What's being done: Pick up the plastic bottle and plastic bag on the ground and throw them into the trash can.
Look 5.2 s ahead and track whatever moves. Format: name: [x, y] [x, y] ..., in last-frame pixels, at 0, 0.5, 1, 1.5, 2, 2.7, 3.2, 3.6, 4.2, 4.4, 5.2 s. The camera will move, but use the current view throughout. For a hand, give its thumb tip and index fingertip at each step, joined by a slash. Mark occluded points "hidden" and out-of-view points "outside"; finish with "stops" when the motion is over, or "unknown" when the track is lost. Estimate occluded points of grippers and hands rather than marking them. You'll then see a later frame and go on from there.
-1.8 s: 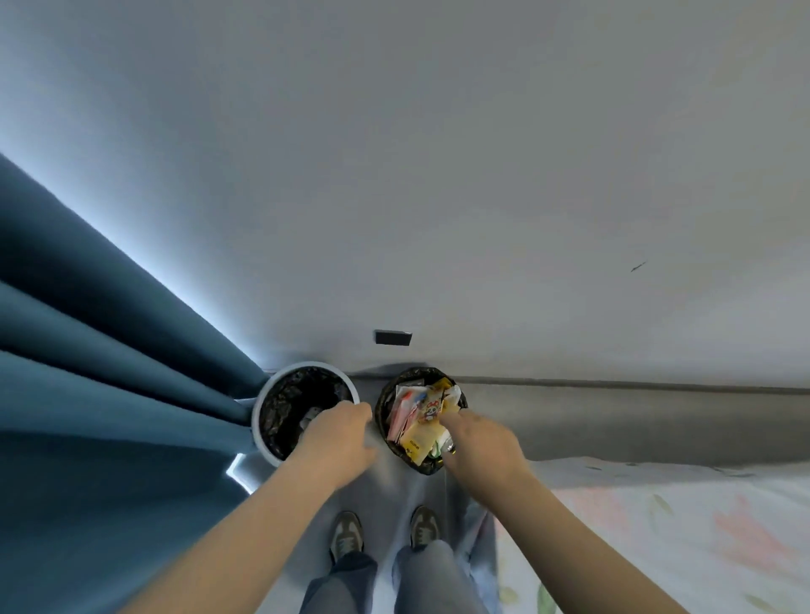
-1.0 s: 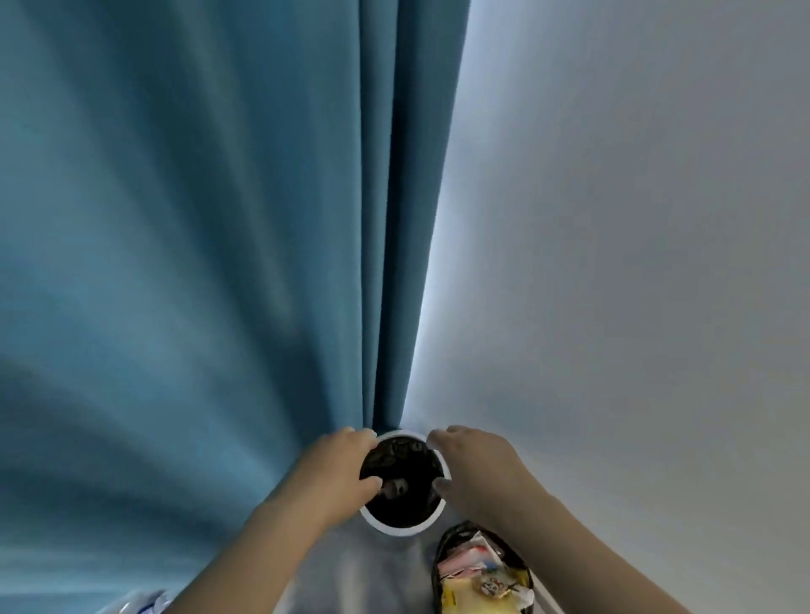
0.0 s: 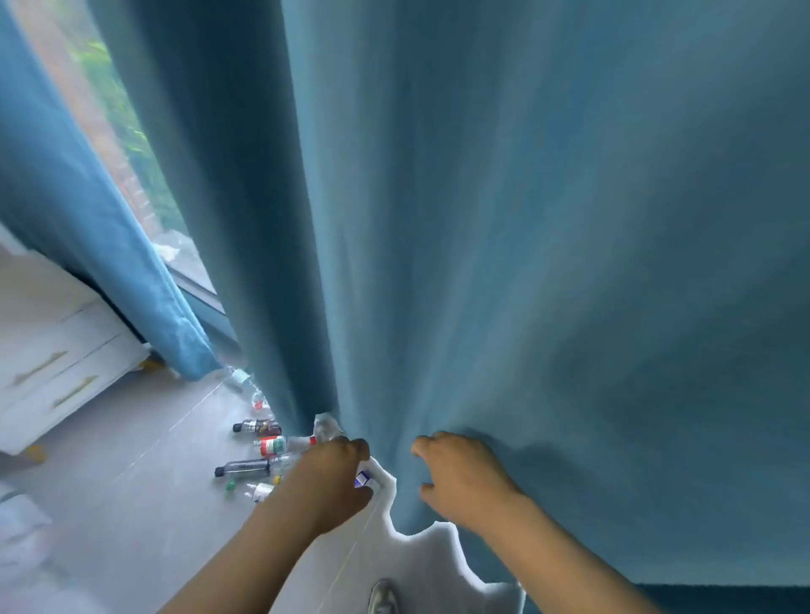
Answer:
translucent plastic bag: [304, 479] [304, 479] [304, 479] [304, 479] [304, 479] [304, 479] [304, 479] [304, 479] [305, 483] [289, 450] [267, 427]
left hand: [370, 474]/[369, 455] [256, 470]/[245, 446] [118, 476]/[115, 456] [104, 459]/[109, 448] [179, 459]/[177, 455] [233, 470]/[231, 460] [251, 480]/[250, 474] [264, 484]/[261, 476] [254, 506]/[250, 489] [249, 513]/[247, 492] [243, 507]/[239, 491]
right hand: [421, 471]/[419, 450] [308, 434]/[298, 422] [210, 422]/[205, 416] [197, 417]/[195, 412] [231, 424]/[228, 420] [256, 436]/[254, 433] [307, 427]/[307, 422] [310, 440]/[309, 430] [296, 466]/[294, 461] [285, 440]/[286, 438] [262, 415]/[265, 415]

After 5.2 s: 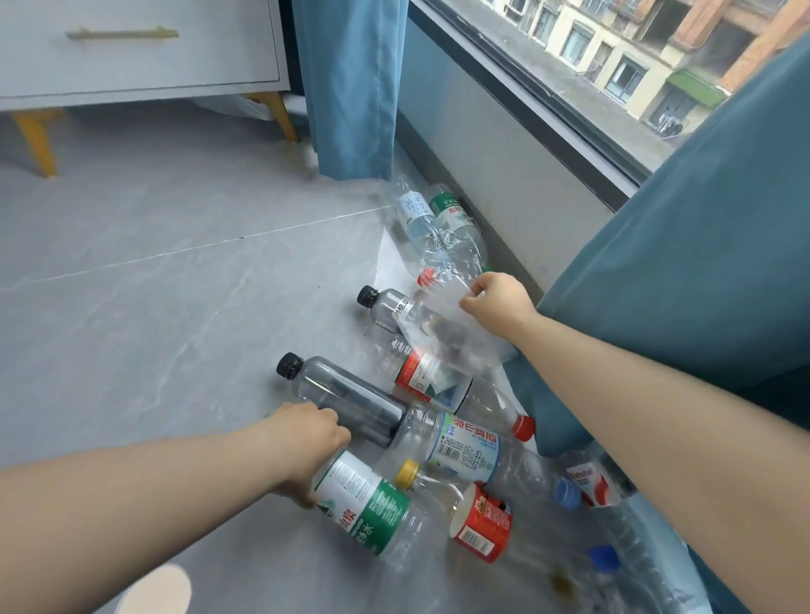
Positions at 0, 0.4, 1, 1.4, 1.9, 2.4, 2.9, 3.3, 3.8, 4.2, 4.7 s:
clear water bottle with green and white label: [358, 501] [357, 506] [354, 500] [369, 468] [387, 419] [389, 327] outside hidden hidden hidden hidden
translucent plastic bag: [453, 335] [450, 323] [466, 335] [468, 362] [490, 365] [507, 267] hidden hidden hidden hidden hidden
left hand: [323, 491]/[335, 438] [314, 501]/[332, 451] [315, 498]/[330, 452] [325, 483]/[339, 431] [337, 439]/[343, 389] [347, 333]/[336, 286] unknown
right hand: [468, 299]/[475, 304] [473, 301]/[477, 299] [493, 320]/[504, 312] [495, 339]/[515, 352] [522, 329]/[510, 337] [545, 235]/[525, 248] unknown

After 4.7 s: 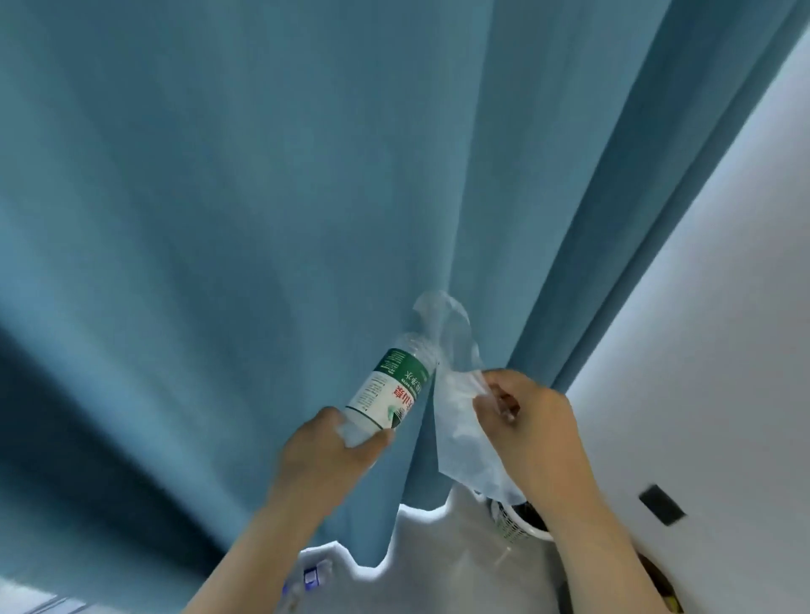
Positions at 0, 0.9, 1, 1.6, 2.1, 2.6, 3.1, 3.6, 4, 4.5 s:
clear water bottle with green and white label: [386, 392] [673, 442] [682, 449] [634, 431] [572, 470] [547, 502] [548, 519] stops
translucent plastic bag: [462, 420] [807, 520] outside [748, 480] [674, 518] [628, 557] [617, 597] [634, 613] [629, 606] [619, 613]
left hand: [389, 423]/[352, 420] [725, 462]/[678, 444] [738, 463]/[688, 444] [661, 414]/[631, 403] [604, 452]/[573, 445] [570, 490]/[553, 476] [581, 529]/[576, 513] [648, 592]/[646, 583] [644, 592]/[639, 585] [634, 595]/[633, 587]
right hand: [486, 398]/[468, 382] outside outside [791, 470]/[793, 472] [704, 508]/[714, 504] [652, 549]/[656, 546] [644, 588]/[644, 591] [668, 598]/[670, 599] outside outside

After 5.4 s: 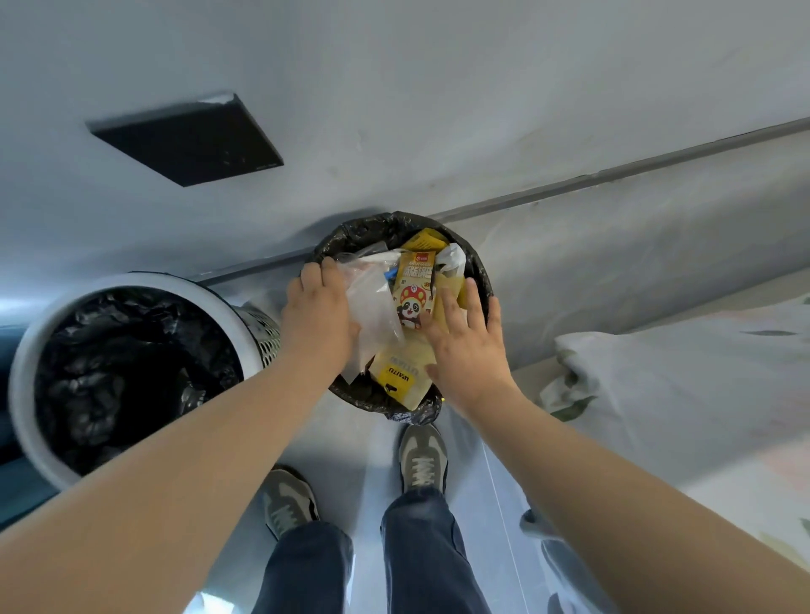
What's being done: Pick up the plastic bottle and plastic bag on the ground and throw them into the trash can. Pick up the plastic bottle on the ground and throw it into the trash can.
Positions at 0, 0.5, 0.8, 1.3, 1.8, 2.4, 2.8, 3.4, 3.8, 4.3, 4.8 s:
left hand: [355, 319]/[327, 257] [340, 356]/[329, 321] [115, 573]/[154, 446] unknown
right hand: [426, 354]/[420, 301] [464, 388]/[458, 341] outside/[521, 556] unknown

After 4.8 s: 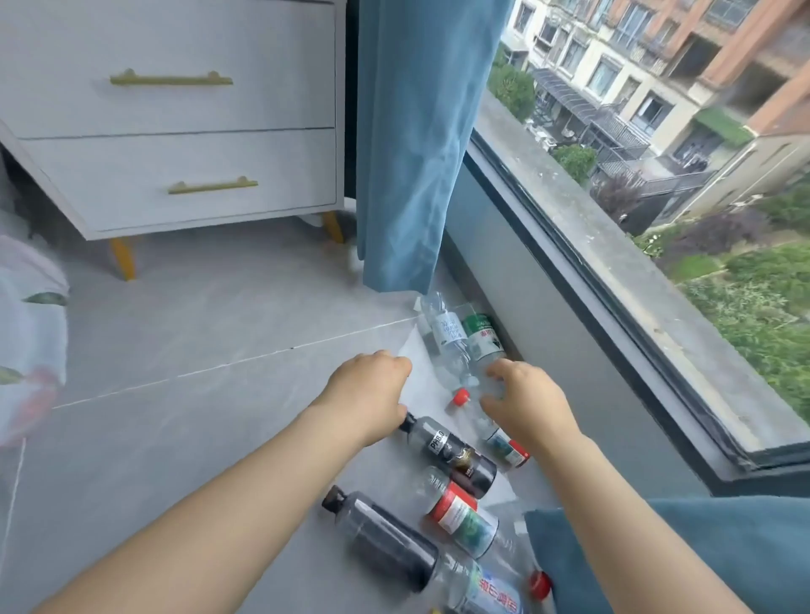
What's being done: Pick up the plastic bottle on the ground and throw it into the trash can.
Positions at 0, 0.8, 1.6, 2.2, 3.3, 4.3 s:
small dark bottle with black cap and black label: [451, 453] [453, 451] [451, 444] [409, 434] outside hidden
small clear water bottle with red cap: [496, 433] [486, 419] [489, 411] [499, 396] outside hidden
left hand: [405, 397]/[403, 371] [421, 449]/[421, 424] [420, 450]/[426, 420] [436, 448]/[428, 404] unknown
right hand: [487, 391]/[485, 370] [486, 435]/[498, 418] [489, 438]/[503, 412] [497, 432]/[518, 414] unknown

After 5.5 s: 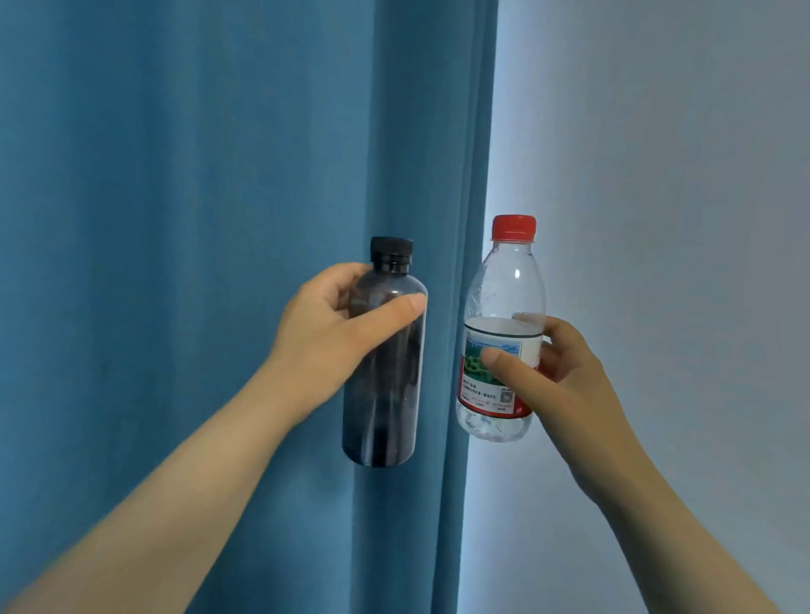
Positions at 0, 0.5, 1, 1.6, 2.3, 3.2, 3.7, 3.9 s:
small dark bottle with black cap and black label: [383, 358] [452, 407] [497, 511] outside outside outside stops
small clear water bottle with red cap: [501, 333] [547, 409] [572, 537] outside outside outside stops
left hand: [428, 307]/[408, 280] [490, 392]/[479, 364] [522, 516]/[511, 485] outside outside outside outside outside
right hand: [488, 354]/[509, 314] [529, 426]/[555, 392] [556, 556]/[573, 527] outside outside outside outside outside

